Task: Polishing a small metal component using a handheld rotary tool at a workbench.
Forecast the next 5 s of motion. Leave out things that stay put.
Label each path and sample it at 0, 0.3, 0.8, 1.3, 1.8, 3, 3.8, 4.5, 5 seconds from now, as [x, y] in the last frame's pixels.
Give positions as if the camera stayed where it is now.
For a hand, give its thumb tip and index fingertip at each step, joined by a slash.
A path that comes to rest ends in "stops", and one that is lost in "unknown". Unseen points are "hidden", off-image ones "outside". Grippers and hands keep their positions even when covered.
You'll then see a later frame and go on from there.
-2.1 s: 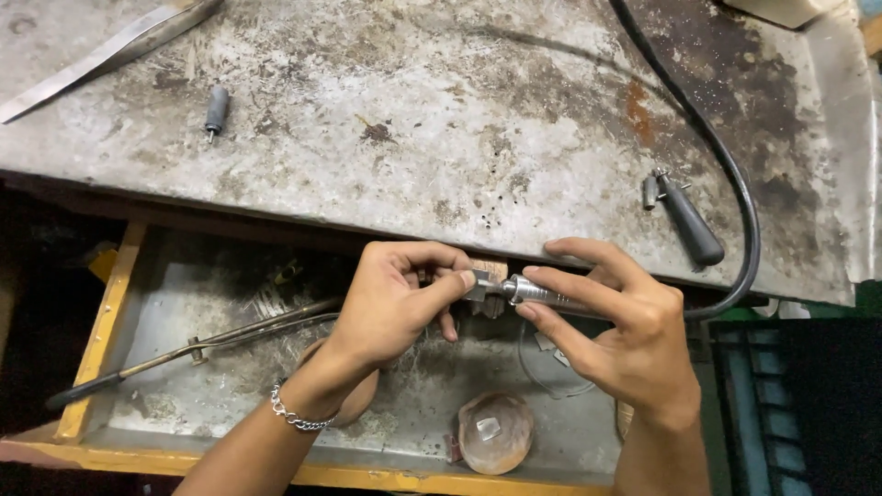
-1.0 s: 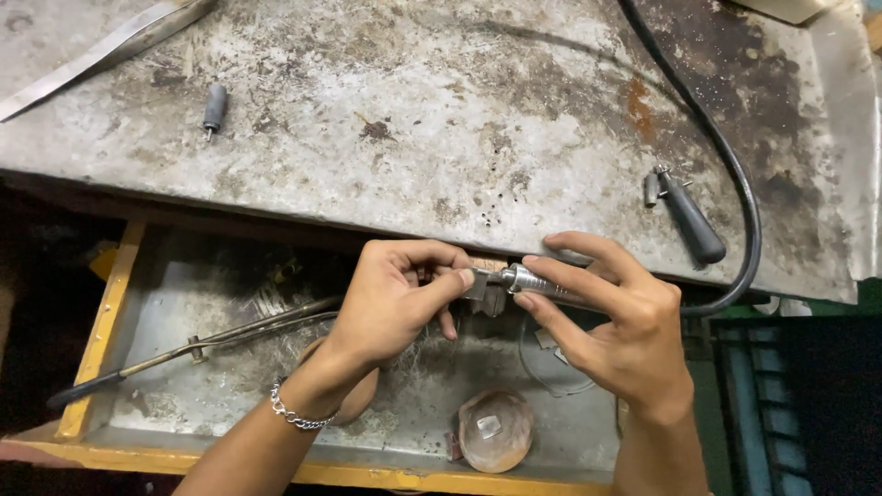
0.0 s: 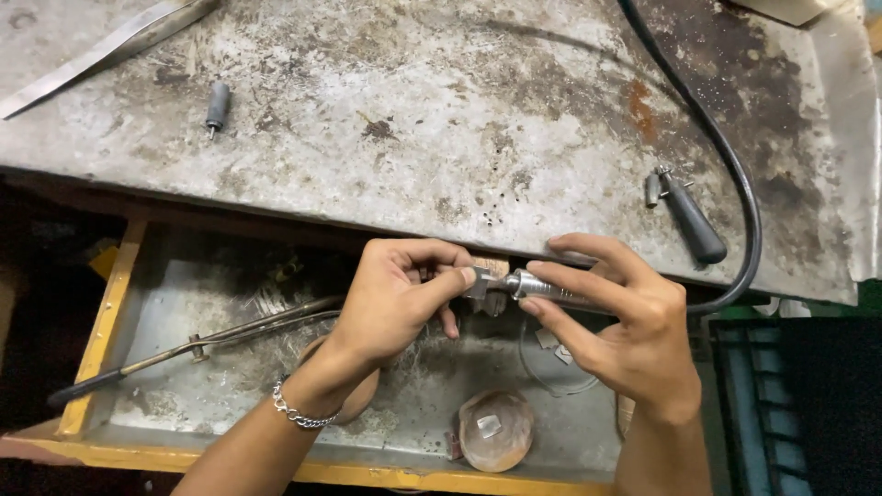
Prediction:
silver rotary tool handpiece: [550, 289] [553, 288] [548, 288] [546, 288] [589, 288] [645, 416] [638, 414] [588, 332] [580, 303]
small flat metal piece: [478, 282] [477, 284] [478, 284] [477, 283] [484, 286] [561, 360] [565, 369] [475, 270] [475, 296]
left hand: [476, 271]/[475, 283] [476, 271]/[474, 283] [475, 273]/[472, 285] [475, 273]/[473, 283] [482, 279]/[480, 284] [541, 354]/[544, 366] [533, 396]/[569, 371] [478, 277]/[479, 281] [477, 294]/[489, 299]
right hand: [527, 302]/[534, 269] [532, 299]/[538, 269] [521, 301]/[530, 268] [522, 301]/[530, 268] [567, 296]/[582, 259] [569, 381]/[584, 352] [568, 382]/[578, 353] [542, 355]/[549, 303] [541, 324]/[549, 283]

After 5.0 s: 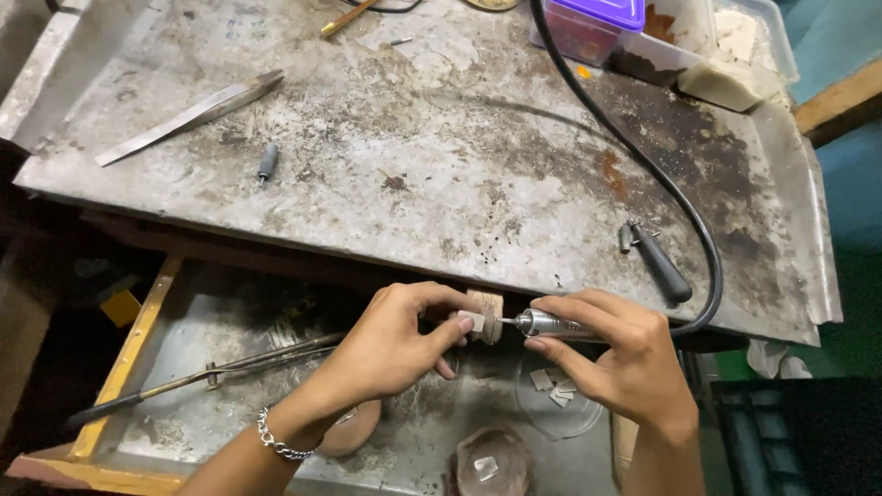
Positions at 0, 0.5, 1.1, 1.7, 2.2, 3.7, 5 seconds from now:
silver rotary tool handpiece: [562, 327] [557, 312] [570, 304] [562, 302] stops
small flat metal piece: [471, 321] [482, 296] [494, 291] stops
left hand: [473, 319]/[484, 325] [482, 291]/[487, 304] [495, 286]/[496, 305] stops
right hand: [529, 346]/[535, 309] [530, 323]/[538, 296] [542, 316]/[550, 287] [536, 313]/[546, 284] [534, 312]/[543, 286] [531, 319]/[542, 290] [531, 319]/[543, 289]

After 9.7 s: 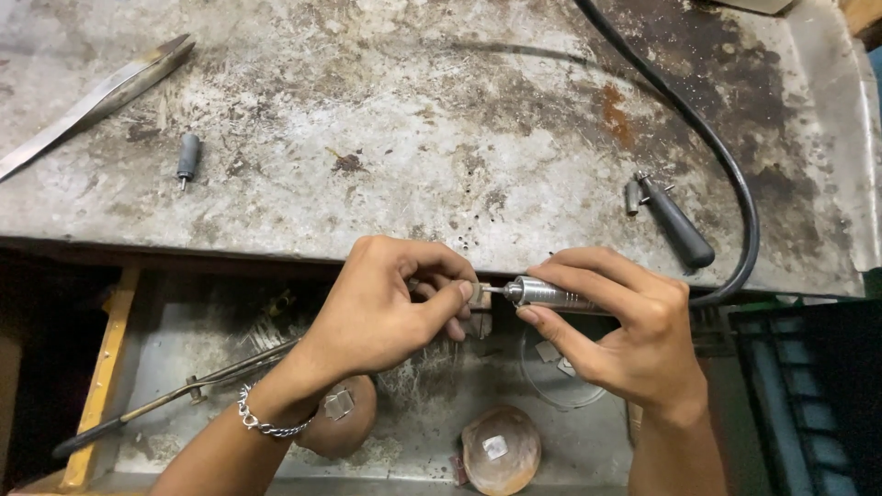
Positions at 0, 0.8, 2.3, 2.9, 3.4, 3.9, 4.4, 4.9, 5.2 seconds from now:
left hand: [467, 289]/[476, 306] [469, 289]/[476, 306] [465, 286]/[476, 303] [468, 283]/[477, 300] [466, 283]/[475, 300] [470, 282]/[478, 300] [469, 283]/[477, 300] [469, 283]/[478, 300] [472, 276]/[477, 284]

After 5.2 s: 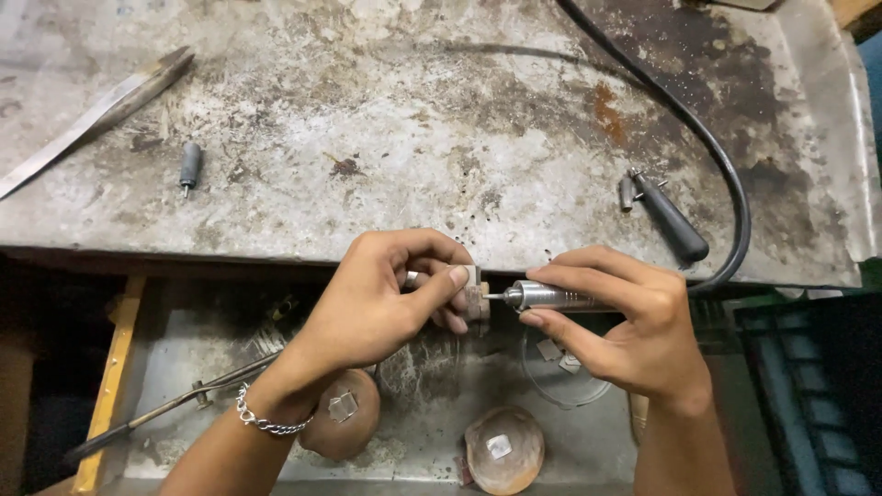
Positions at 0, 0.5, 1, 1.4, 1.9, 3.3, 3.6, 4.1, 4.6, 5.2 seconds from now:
silver rotary tool handpiece: [554, 298] [561, 307] [561, 306] [564, 306] [555, 296] [542, 285] [540, 291] [541, 285] [543, 288] [538, 294]
small flat metal piece: [469, 276] [446, 271] [430, 293] [439, 292] [466, 291] [466, 282] stops
left hand: [468, 274]/[473, 283] [439, 281]/[446, 268] [426, 305]/[442, 249] [442, 298]/[439, 297] [462, 281]/[469, 276] [460, 275]/[469, 275] stops
right hand: [523, 317]/[534, 276] [530, 330]/[531, 292] [527, 330]/[527, 295] [529, 332]/[529, 293] [522, 313]/[528, 275] [510, 301]/[525, 264] [511, 309]/[524, 270] [510, 301]/[526, 264] [514, 304]/[527, 268] [510, 311]/[521, 272]

